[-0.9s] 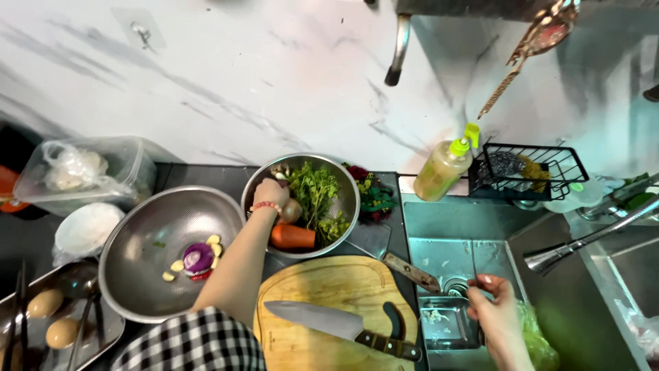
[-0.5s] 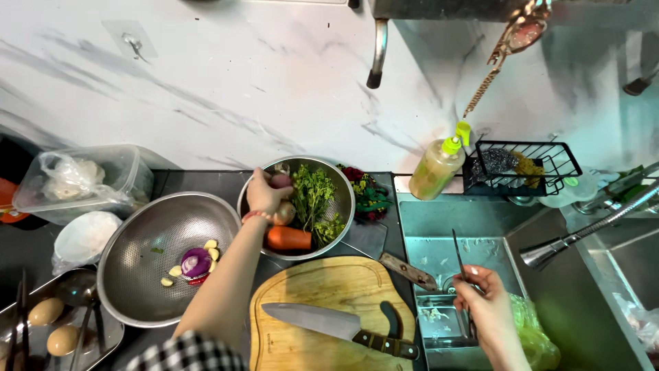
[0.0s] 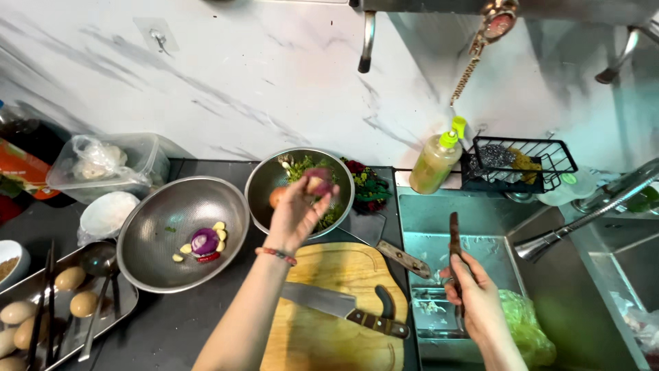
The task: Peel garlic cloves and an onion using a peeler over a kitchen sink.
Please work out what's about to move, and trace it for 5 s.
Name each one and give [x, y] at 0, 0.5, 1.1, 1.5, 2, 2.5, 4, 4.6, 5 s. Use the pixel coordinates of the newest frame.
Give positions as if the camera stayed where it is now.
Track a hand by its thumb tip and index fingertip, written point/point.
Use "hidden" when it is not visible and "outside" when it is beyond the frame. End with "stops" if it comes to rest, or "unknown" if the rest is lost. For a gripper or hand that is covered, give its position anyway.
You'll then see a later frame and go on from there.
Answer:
small red onion: [318, 182] [342, 198] [268, 179] [259, 183] [295, 196] stops
yellow-brown onion: [279, 197] [279, 197] [279, 197] [294, 192] [335, 190] [439, 250] [478, 262] [486, 269] [486, 267]
dark metal peeler knife: [456, 263] [476, 270] [474, 267] [468, 263] [463, 254] [456, 274] [486, 283] [495, 285] [493, 271]
left hand: [308, 177]/[321, 172] [333, 192]/[344, 191] [281, 184]/[260, 168] [291, 194]/[286, 184] [344, 197]/[323, 178] [447, 275]/[432, 226] [484, 294]/[470, 238] [489, 303]/[483, 247] [490, 295]/[476, 243]
right hand: [452, 260]/[450, 249] [470, 272]/[460, 256] [469, 269]/[459, 257] [463, 265]/[455, 252] [455, 260]/[443, 245] [458, 286]/[463, 241] [491, 299]/[486, 254] [507, 306]/[496, 256] [500, 290]/[491, 254]

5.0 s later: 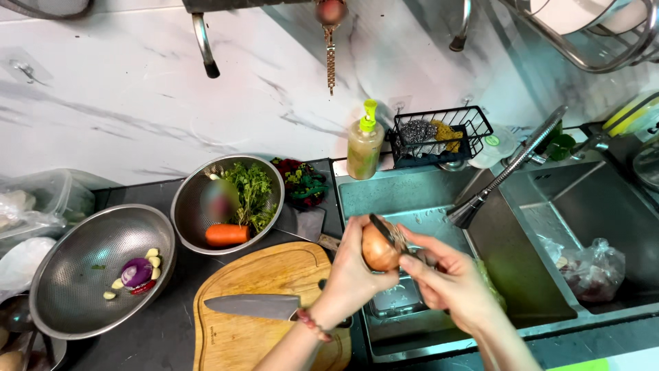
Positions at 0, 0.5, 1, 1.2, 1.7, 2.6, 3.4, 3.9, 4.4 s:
yellow-brown onion: [382, 245] [382, 244] [389, 247] [378, 247] [372, 239] [364, 236] [366, 233] [368, 237] [368, 239]
dark metal peeler knife: [399, 245] [417, 249] [428, 253] [444, 242] [406, 235] [379, 247] [383, 253] [381, 248] [382, 240]
left hand: [396, 270]/[380, 222] [395, 278]/[391, 219] [405, 279]/[395, 228] [392, 272]/[379, 223] [395, 266]/[374, 213] [348, 217]/[367, 222] [352, 208]/[382, 223] [350, 214]/[371, 223] [349, 218]/[363, 221]
right hand: [404, 263]/[398, 229] [427, 240]/[405, 247] [436, 242]/[424, 255] [451, 234]/[425, 224] [388, 228]/[384, 219] [385, 261]/[390, 226] [378, 266]/[387, 222] [379, 259]/[383, 222] [381, 251]/[383, 226]

